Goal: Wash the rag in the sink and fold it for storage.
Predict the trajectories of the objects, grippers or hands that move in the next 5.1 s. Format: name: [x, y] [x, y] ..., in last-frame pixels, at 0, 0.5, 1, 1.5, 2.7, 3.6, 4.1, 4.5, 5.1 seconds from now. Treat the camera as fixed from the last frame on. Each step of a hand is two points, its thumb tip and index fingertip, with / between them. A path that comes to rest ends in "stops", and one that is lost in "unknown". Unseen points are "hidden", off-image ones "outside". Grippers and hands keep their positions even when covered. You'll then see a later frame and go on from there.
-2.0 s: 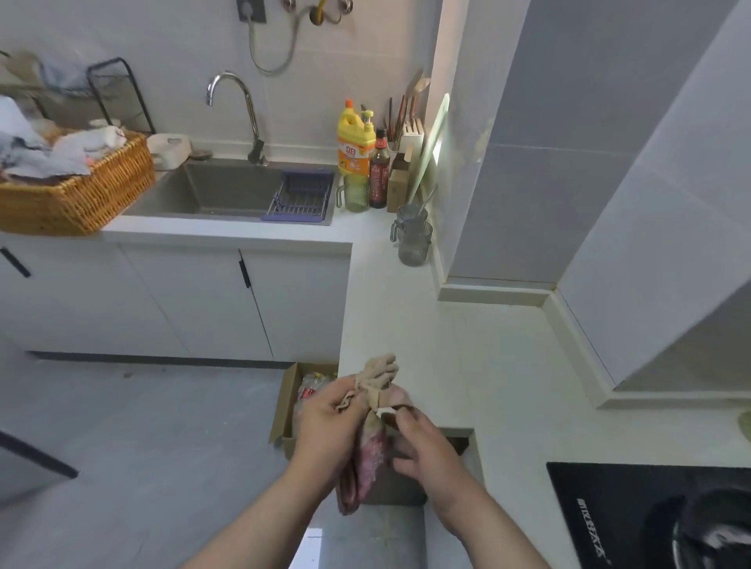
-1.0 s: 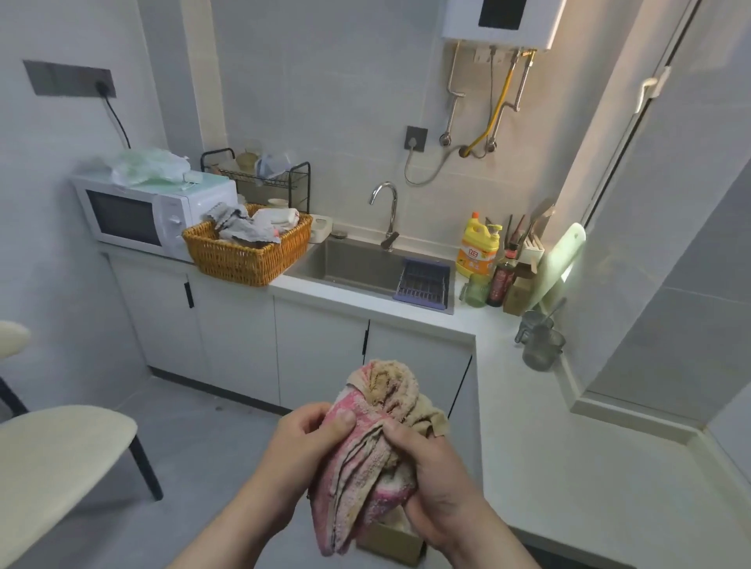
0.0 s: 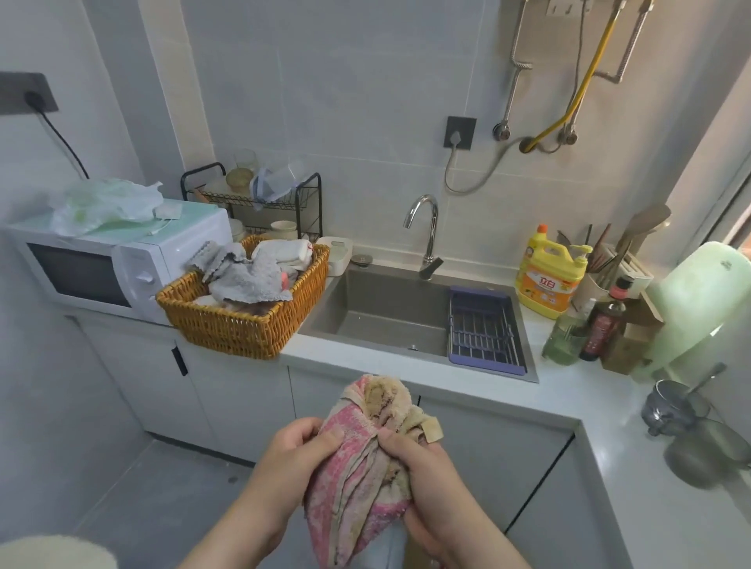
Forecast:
pink and beige rag: [365, 466] [360, 337] [364, 274] [382, 259] [397, 265] [397, 270] stops
left hand: [347, 432]/[351, 437] [353, 321]/[348, 332] [362, 265]/[364, 273] [381, 254]/[386, 249] [396, 259]/[397, 256] [396, 256]/[397, 261] [398, 249]/[398, 256] [386, 253]/[384, 256] [385, 252]/[389, 255]
right hand: [374, 441]/[366, 419] [366, 328]/[358, 318] [367, 265]/[366, 268] [418, 252]/[417, 259] [441, 259]/[437, 261] [402, 258]/[400, 259] [400, 257]/[399, 258] [395, 257]/[391, 258] [407, 255]/[402, 256]

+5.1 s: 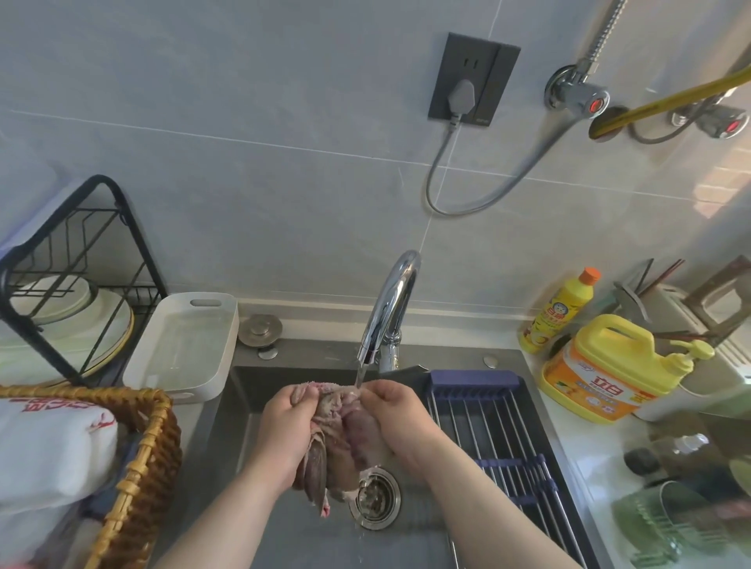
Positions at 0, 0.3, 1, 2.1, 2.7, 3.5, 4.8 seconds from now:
pink and beige rag: [337, 440] [340, 438] [352, 437] [343, 428] [322, 424] [333, 413] [350, 427]
left hand: [313, 385]/[324, 394] [344, 393]/[342, 393] [318, 453]/[330, 437] [347, 405]/[351, 403] [318, 394]/[316, 394] [326, 400]/[328, 386] [335, 399]/[355, 451]
right hand: [364, 391]/[353, 397] [359, 386]/[360, 402] [383, 382]/[375, 390] [366, 377]/[357, 382] [364, 414]/[351, 402] [370, 387]/[357, 393] [354, 392]/[341, 404]

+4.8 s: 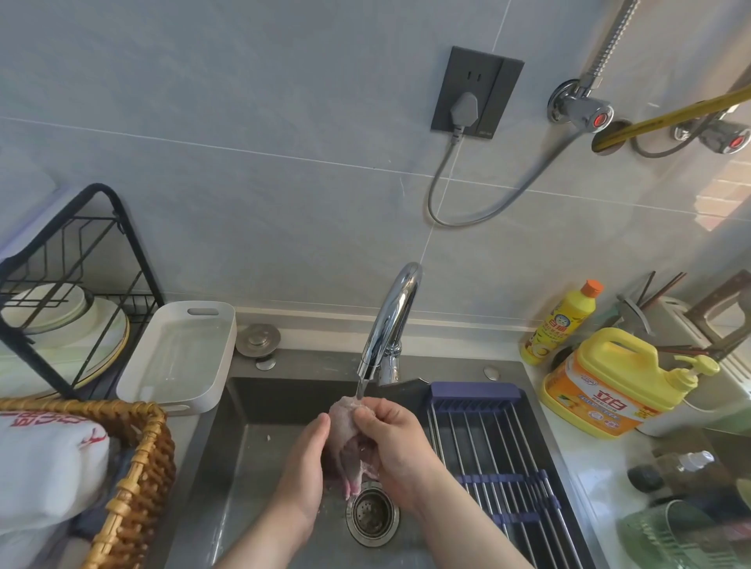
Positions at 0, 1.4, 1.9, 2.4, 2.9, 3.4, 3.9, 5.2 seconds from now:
pink and beige rag: [349, 443] [348, 451] [345, 448] [362, 444] [351, 422] [357, 427] [371, 424] [349, 436]
left hand: [334, 414]/[354, 468] [324, 404]/[335, 410] [327, 385]/[339, 401] [363, 417]/[352, 401] [362, 413]/[348, 370] [338, 419]/[338, 389] [353, 415]/[353, 389] [281, 415]/[279, 388]
right hand: [354, 407]/[340, 420] [363, 433]/[362, 421] [336, 428]/[352, 411] [376, 397]/[368, 419] [366, 403]/[350, 398] [365, 401]/[364, 399] [377, 404]/[378, 399] [427, 400]/[397, 401]

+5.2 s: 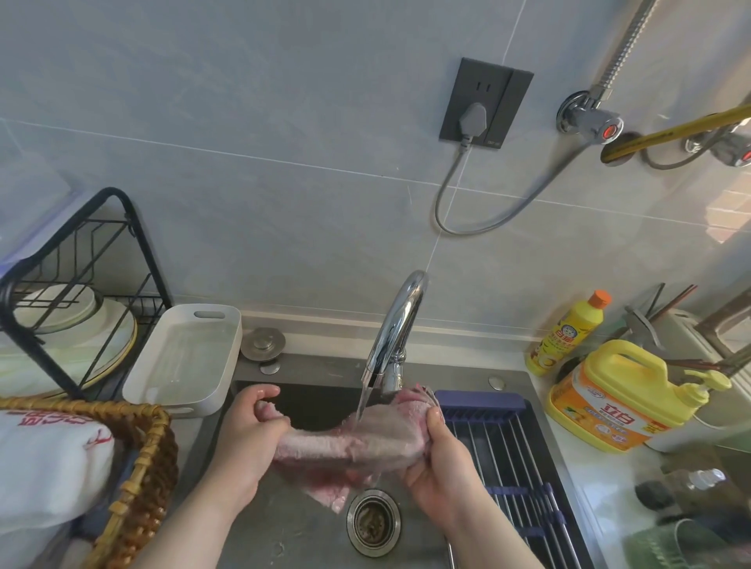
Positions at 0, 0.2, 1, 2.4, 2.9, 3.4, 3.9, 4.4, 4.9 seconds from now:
pink and beige rag: [352, 443] [356, 477] [352, 464] [372, 463] [371, 480] [354, 471] [330, 444] [345, 449] [341, 463]
left hand: [284, 421]/[283, 393] [282, 444]/[275, 416] [343, 447]/[355, 472] [348, 435]/[346, 430] [381, 491]/[383, 485] [339, 460]/[338, 475] [243, 397]/[248, 402] [300, 439]/[291, 428] [332, 408]/[355, 421]
right hand: [431, 409]/[400, 409] [390, 414]/[381, 412] [370, 418]/[353, 406] [387, 402]/[368, 404] [370, 402]/[355, 401] [378, 416]/[373, 388] [408, 419]/[394, 405] [410, 393]/[399, 419] [338, 460]/[338, 456]

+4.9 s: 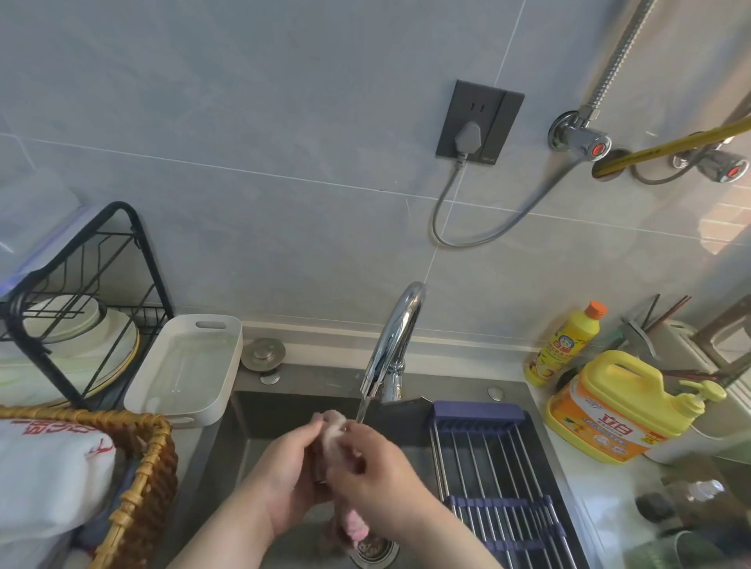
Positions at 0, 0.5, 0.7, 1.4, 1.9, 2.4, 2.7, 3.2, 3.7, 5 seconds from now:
pink and beige rag: [340, 473] [344, 454] [332, 445] [349, 446] [347, 463] [347, 453] [347, 463] [348, 495] [364, 525] [387, 467]
left hand: [331, 418]/[354, 430] [343, 436]/[353, 415] [312, 415]/[326, 406] [370, 465]/[360, 430] [337, 453]/[360, 461] [336, 446]/[357, 448] [343, 450]/[359, 451] [341, 508]/[367, 505] [342, 537]/[361, 485] [375, 523]/[374, 480]
right hand: [337, 469]/[337, 465] [325, 518]/[338, 449] [356, 488]/[354, 467] [367, 412]/[350, 407] [403, 416]/[396, 429] [422, 407]/[421, 398] [422, 401]/[415, 398] [392, 421]/[366, 449] [408, 449]/[358, 492] [433, 429]/[398, 451]

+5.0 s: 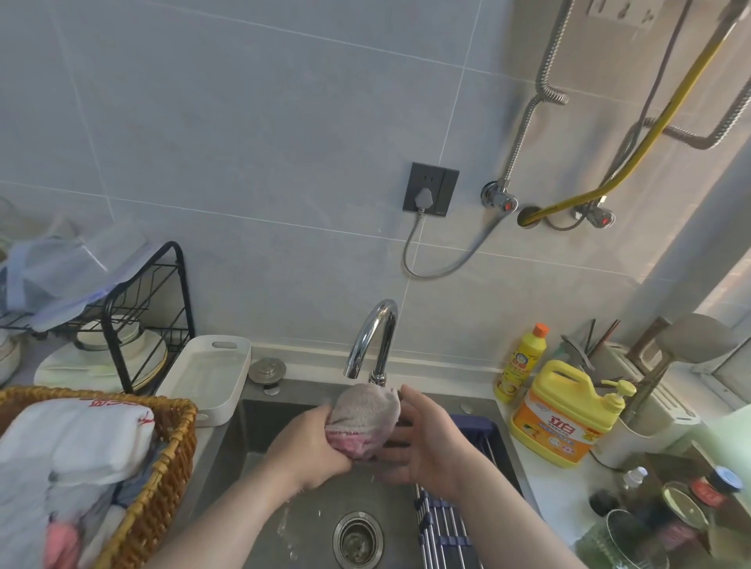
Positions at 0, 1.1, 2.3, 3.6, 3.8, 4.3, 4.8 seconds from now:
pink and beige rag: [360, 422] [360, 414] [367, 418] [377, 422] [373, 426] [367, 433] [369, 411]
left hand: [350, 459]/[350, 433] [353, 454]/[359, 439] [365, 458]/[362, 437] [364, 457]/[366, 452] [366, 474]/[375, 456] [362, 462]/[380, 457] [384, 439]/[378, 423]
right hand: [393, 393]/[369, 416] [376, 381]/[381, 385] [384, 396]/[382, 391] [390, 399]/[388, 395] [386, 400]/[386, 395] [377, 407]/[375, 398] [378, 392]/[370, 362]

